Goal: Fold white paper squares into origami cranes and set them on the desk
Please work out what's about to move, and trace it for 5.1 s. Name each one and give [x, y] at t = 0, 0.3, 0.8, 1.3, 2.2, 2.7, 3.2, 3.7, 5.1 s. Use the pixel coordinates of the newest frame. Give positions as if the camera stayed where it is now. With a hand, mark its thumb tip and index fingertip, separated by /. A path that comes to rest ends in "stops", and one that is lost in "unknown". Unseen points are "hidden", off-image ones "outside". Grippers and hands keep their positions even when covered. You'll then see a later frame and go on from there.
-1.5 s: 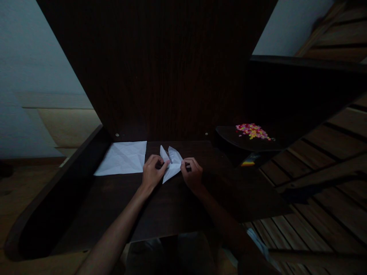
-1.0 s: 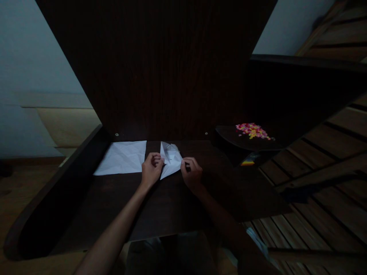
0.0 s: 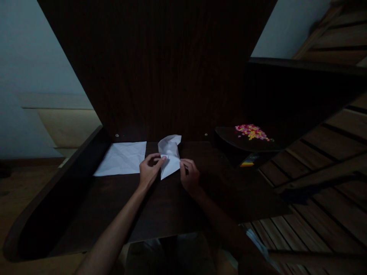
creased white paper square: [170, 157] [166, 153] [177, 154] [181, 156] [171, 166] [164, 162] [165, 161] [170, 160] [174, 169]
left hand: [164, 158]/[161, 156] [158, 156]/[159, 161] [163, 160]/[165, 165] [165, 163]/[166, 166] [160, 157]/[161, 158] [156, 155]/[158, 156] [160, 159]/[163, 155] [161, 158]/[162, 159] [161, 162]/[162, 165]
right hand: [182, 165]/[179, 163] [178, 168]/[174, 165] [194, 156]/[193, 157] [201, 152]/[200, 154] [193, 156]/[192, 156] [179, 160]/[178, 158] [174, 157]/[171, 159] [181, 154]/[180, 154] [195, 149]/[197, 151]

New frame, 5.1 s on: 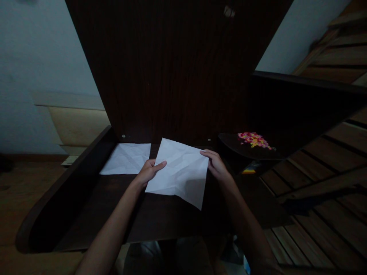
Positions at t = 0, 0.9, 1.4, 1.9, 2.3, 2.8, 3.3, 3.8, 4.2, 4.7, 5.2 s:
creased white paper square: [179, 171] [152, 154] [135, 149] [131, 158] stops
left hand: [168, 163]/[167, 167] [143, 153]/[142, 156] [131, 168]/[140, 158] [127, 172]/[132, 165] [133, 162]/[129, 154] [138, 165]/[129, 153] [140, 168]/[131, 154] [134, 161]/[131, 152] [138, 165]/[132, 151] [139, 165]/[132, 151] [129, 177]/[129, 164]
right hand: [201, 153]/[202, 155] [192, 163]/[190, 161] [191, 168]/[190, 167] [191, 169]/[190, 169] [188, 169]/[187, 169] [143, 158]/[142, 156] [133, 156]/[133, 150] stops

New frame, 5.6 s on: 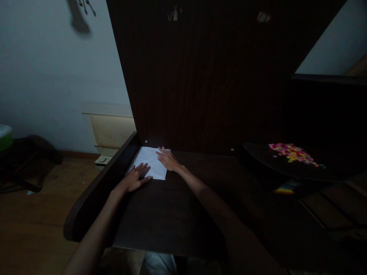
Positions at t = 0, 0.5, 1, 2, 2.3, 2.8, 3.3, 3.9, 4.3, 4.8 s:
left hand: [151, 176]/[151, 167] [161, 171]/[154, 157] [161, 168]/[157, 156] [186, 190]/[188, 175] stops
right hand: [158, 157]/[156, 153] [199, 171]/[195, 164] [213, 186]/[209, 176] [198, 189]/[195, 176] stops

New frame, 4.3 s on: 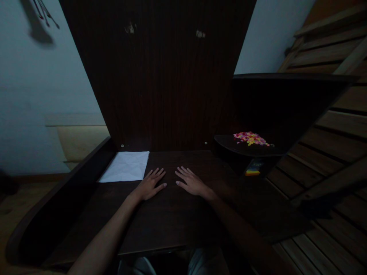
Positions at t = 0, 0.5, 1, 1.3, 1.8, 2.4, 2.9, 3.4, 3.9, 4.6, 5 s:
creased white paper square: [127, 167] [127, 167] [127, 167] [127, 167] [127, 167] [127, 167] [127, 167] [127, 167] [126, 166] [128, 164] [164, 163]

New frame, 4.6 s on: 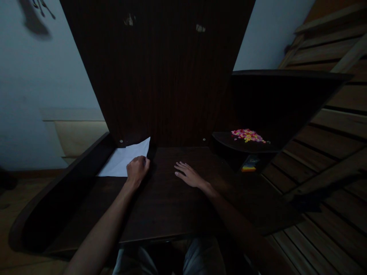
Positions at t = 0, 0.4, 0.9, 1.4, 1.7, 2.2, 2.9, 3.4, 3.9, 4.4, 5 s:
creased white paper square: [127, 159] [163, 158] [178, 162] [183, 163] [183, 163] [177, 161] [172, 168] [170, 169] [167, 171] stops
left hand: [147, 159]/[146, 160] [173, 172]/[176, 167] [183, 182]/[188, 177] [162, 160]/[158, 154] [165, 164]/[164, 163] [158, 164]/[158, 164] [163, 169]/[156, 154] [169, 175]/[164, 166] [161, 176]/[164, 166] [164, 163]/[164, 157] [169, 173]/[168, 162]
right hand: [176, 173]/[173, 166] [190, 156]/[177, 158] [189, 157]/[175, 161] [195, 157]/[184, 162] [197, 158]/[184, 163] [189, 161]/[189, 159] [185, 172]/[183, 162] [182, 175]/[177, 164] [176, 182]/[171, 170] [174, 187]/[169, 174] [174, 180]/[173, 168]

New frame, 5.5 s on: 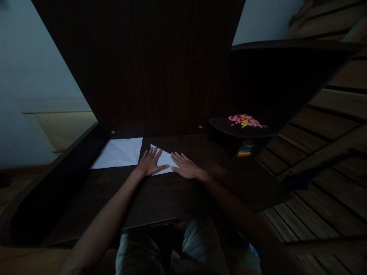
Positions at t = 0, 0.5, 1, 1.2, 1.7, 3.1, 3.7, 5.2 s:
creased white paper square: [165, 160] [165, 157] [164, 156] [164, 155] [174, 160] stops
left hand: [167, 166]/[162, 150] [166, 163]/[152, 144] [163, 160]/[146, 138] [162, 160]/[146, 139] [157, 167]/[171, 159] [172, 167]/[172, 156] [168, 163]/[165, 152] [163, 156]/[167, 157]
right hand: [171, 168]/[170, 157] [175, 163]/[171, 156] [175, 163]/[170, 158] [175, 164]/[171, 158] [184, 150]/[178, 147] [174, 166]/[171, 155] [174, 165]/[173, 156] [177, 157]/[175, 160]

